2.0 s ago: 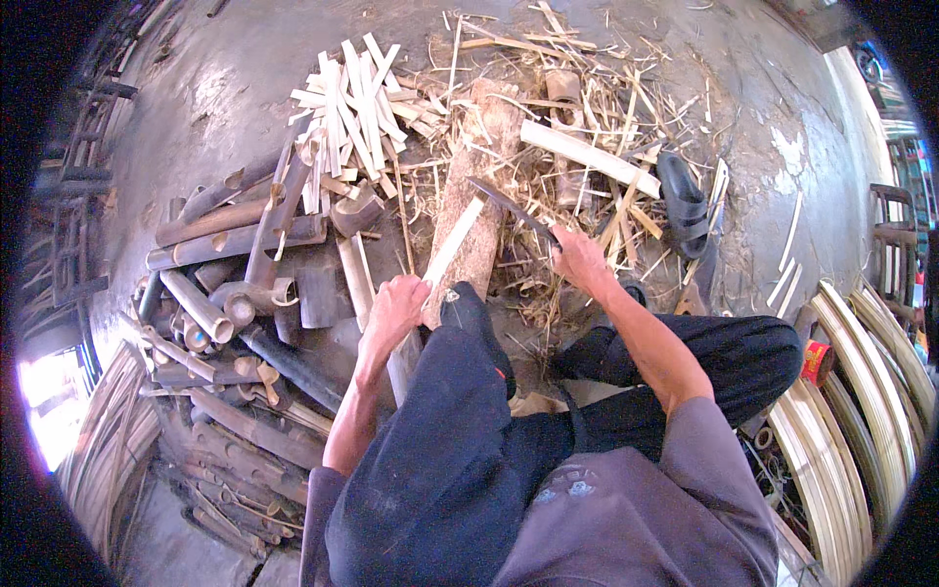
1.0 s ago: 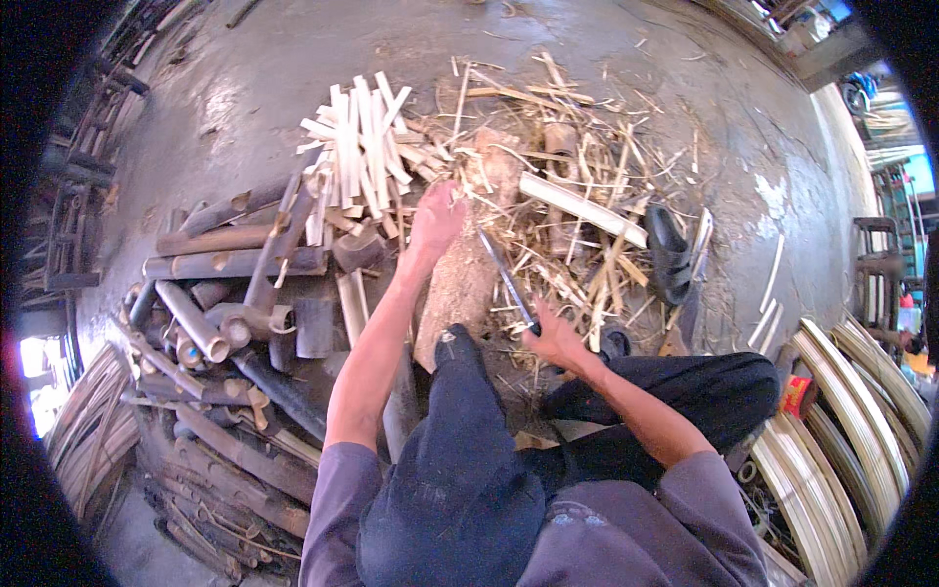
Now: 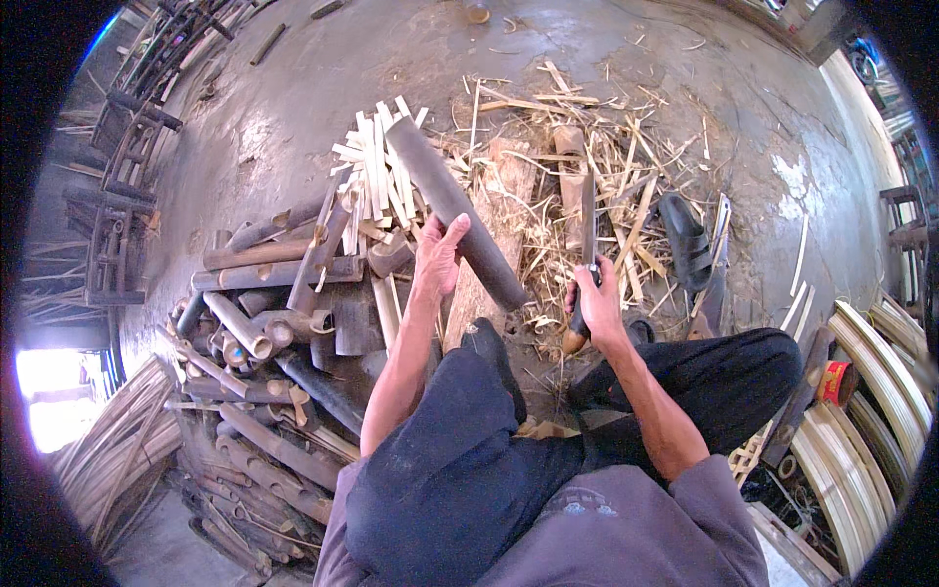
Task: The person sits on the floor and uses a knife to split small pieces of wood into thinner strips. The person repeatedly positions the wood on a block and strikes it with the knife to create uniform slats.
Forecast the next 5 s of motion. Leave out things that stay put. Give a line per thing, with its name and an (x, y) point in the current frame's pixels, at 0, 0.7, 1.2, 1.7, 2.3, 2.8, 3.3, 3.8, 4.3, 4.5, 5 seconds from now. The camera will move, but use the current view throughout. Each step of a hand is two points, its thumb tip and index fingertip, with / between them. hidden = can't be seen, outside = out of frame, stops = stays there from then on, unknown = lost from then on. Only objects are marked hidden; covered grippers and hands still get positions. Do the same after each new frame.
large knife with dark handle: (588, 247) (489, 203) (482, 215) (476, 191) (494, 185) (580, 231) (542, 217) (451, 258) (436, 301) (458, 289) (462, 228)
bamboo piece with dark skin and pale inside: (455, 213) (468, 224) (482, 239) (483, 225) (494, 217) (457, 194) (449, 248) (453, 274) (450, 275) (445, 283) (426, 327)
left hand: (464, 218)/(462, 207) (479, 234)/(470, 220) (488, 245)/(484, 229) (493, 234)/(488, 221) (502, 240)/(490, 219) (469, 205)/(463, 195) (455, 252)/(460, 251) (461, 328)/(463, 324) (439, 291)/(454, 282) (436, 301)/(450, 299) (401, 301)/(450, 299)
right hand: (577, 266)/(585, 254) (527, 272)/(516, 236) (518, 271)/(505, 243) (504, 277)/(515, 250) (520, 254)/(536, 244) (599, 278)/(609, 274) (581, 268)/(581, 227) (525, 261)/(526, 255) (504, 307)/(498, 294) (513, 286)/(507, 271) (503, 250)/(502, 240)

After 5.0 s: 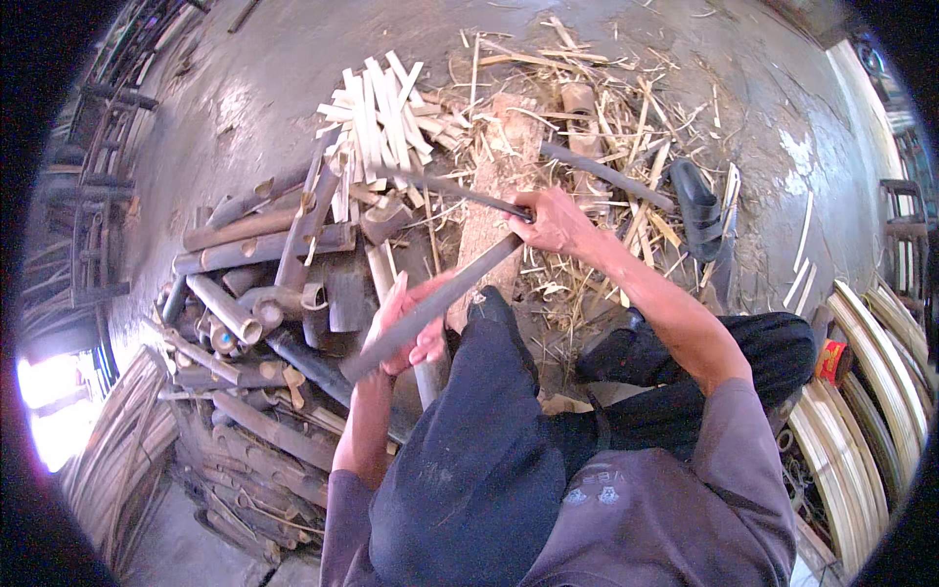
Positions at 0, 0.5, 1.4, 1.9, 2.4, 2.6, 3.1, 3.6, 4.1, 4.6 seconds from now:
large knife with dark handle: (462, 192) (446, 248) (520, 184) (525, 242) (517, 259) (529, 285) (465, 242) (404, 272) (462, 250) (460, 265)
bamboo piece with dark skin and pale inside: (431, 307) (441, 227) (460, 269) (385, 209) (400, 229) (394, 238) (398, 249) (409, 259) (411, 255) (401, 261)
left hand: (401, 279)/(456, 273) (448, 269)/(453, 269) (442, 315)/(455, 288) (396, 213)/(416, 189) (339, 217)/(339, 202) (304, 231)/(297, 216) (312, 264)/(331, 247) (341, 273)/(347, 255) (342, 279)/(362, 272) (309, 285)/(337, 296)
right hand: (509, 216)/(507, 205) (511, 262)/(507, 248) (561, 213)/(565, 209) (542, 285)/(542, 263) (534, 309)/(550, 273) (534, 326)/(544, 288) (516, 310)/(507, 260) (452, 312)/(462, 300) (495, 282)/(507, 285) (488, 294)/(500, 296)

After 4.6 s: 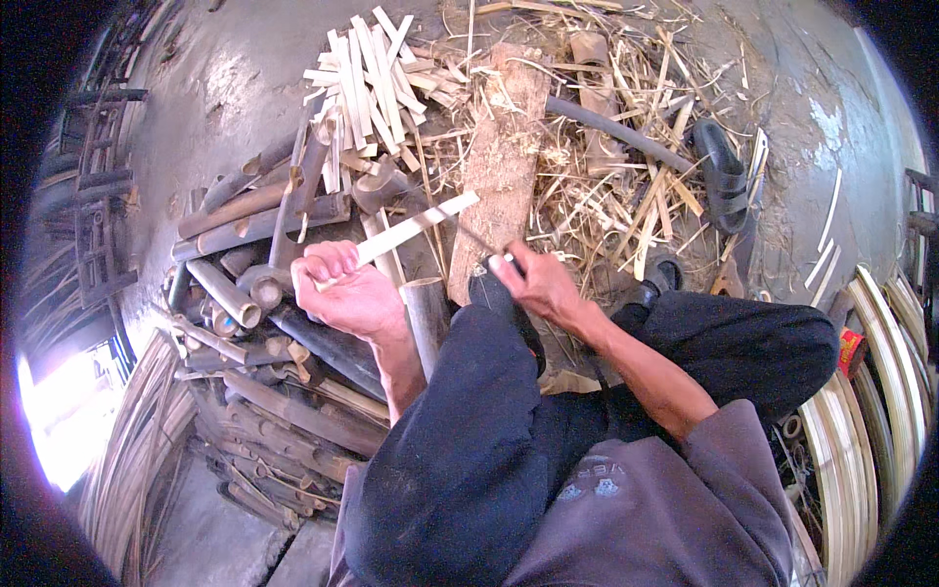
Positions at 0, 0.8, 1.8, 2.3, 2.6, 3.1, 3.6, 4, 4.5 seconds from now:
large knife with dark handle: (467, 230) (438, 216) (452, 114) (531, 150) (505, 170) (394, 264) (411, 252) (396, 253) (489, 210)
bamboo piece with dark skin and pale inside: (393, 238) (400, 237) (371, 218) (372, 213) (405, 216) (407, 240) (404, 241) (397, 242) (393, 238)
left hand: (294, 271)/(324, 281) (302, 271)/(332, 289) (424, 200)/(410, 188) (357, 201)/(378, 202) (336, 206)/(342, 192) (313, 266)/(302, 255) (317, 268)/(301, 262) (309, 275)/(289, 273) (314, 260)/(287, 258)
right hand: (496, 264)/(511, 263) (478, 267)/(492, 262) (470, 196)/(484, 176) (550, 206)/(564, 205) (544, 241)/(558, 221) (450, 310)/(462, 290) (459, 291)/(474, 275) (452, 296)/(466, 285) (512, 249)/(525, 248)

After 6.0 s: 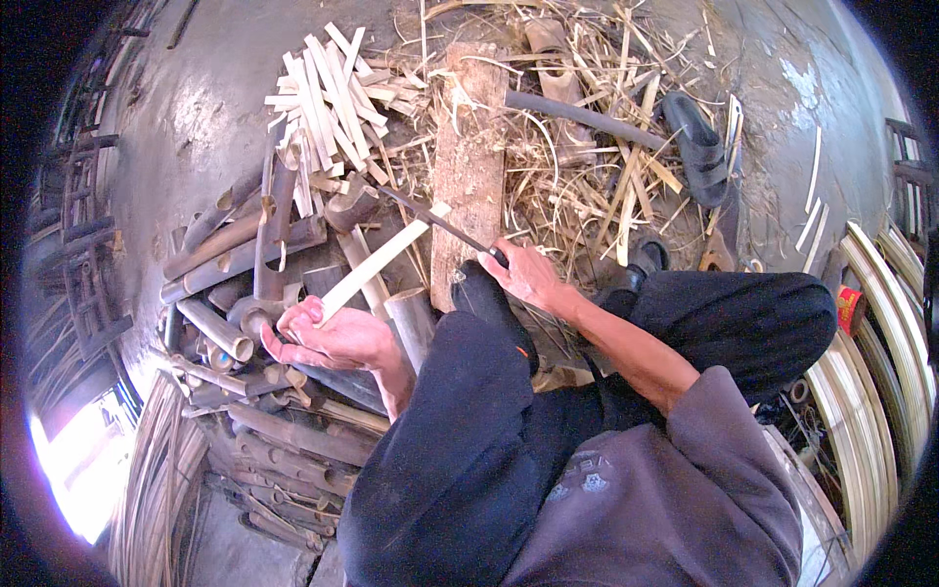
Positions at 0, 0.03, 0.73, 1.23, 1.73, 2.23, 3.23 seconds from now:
large knife with dark handle: (442, 223) (456, 221) (469, 207) (512, 56) (485, 124) (465, 171) (465, 180)
bamboo piece with dark skin and pale inside: (373, 266) (366, 263) (370, 277) (353, 198) (399, 186) (477, 206) (477, 205)
left hand: (289, 317)/(260, 321) (288, 316)/(259, 320) (301, 328)/(328, 261) (340, 180)/(322, 161) (404, 180)/(390, 149) (491, 218)/(473, 189) (491, 223)/(478, 183)
right hand: (487, 250)/(502, 248) (487, 252)/(502, 249) (504, 240)/(518, 246) (536, 151)/(533, 136) (536, 265)/(528, 164) (540, 245)/(524, 299) (524, 250)/(485, 262)

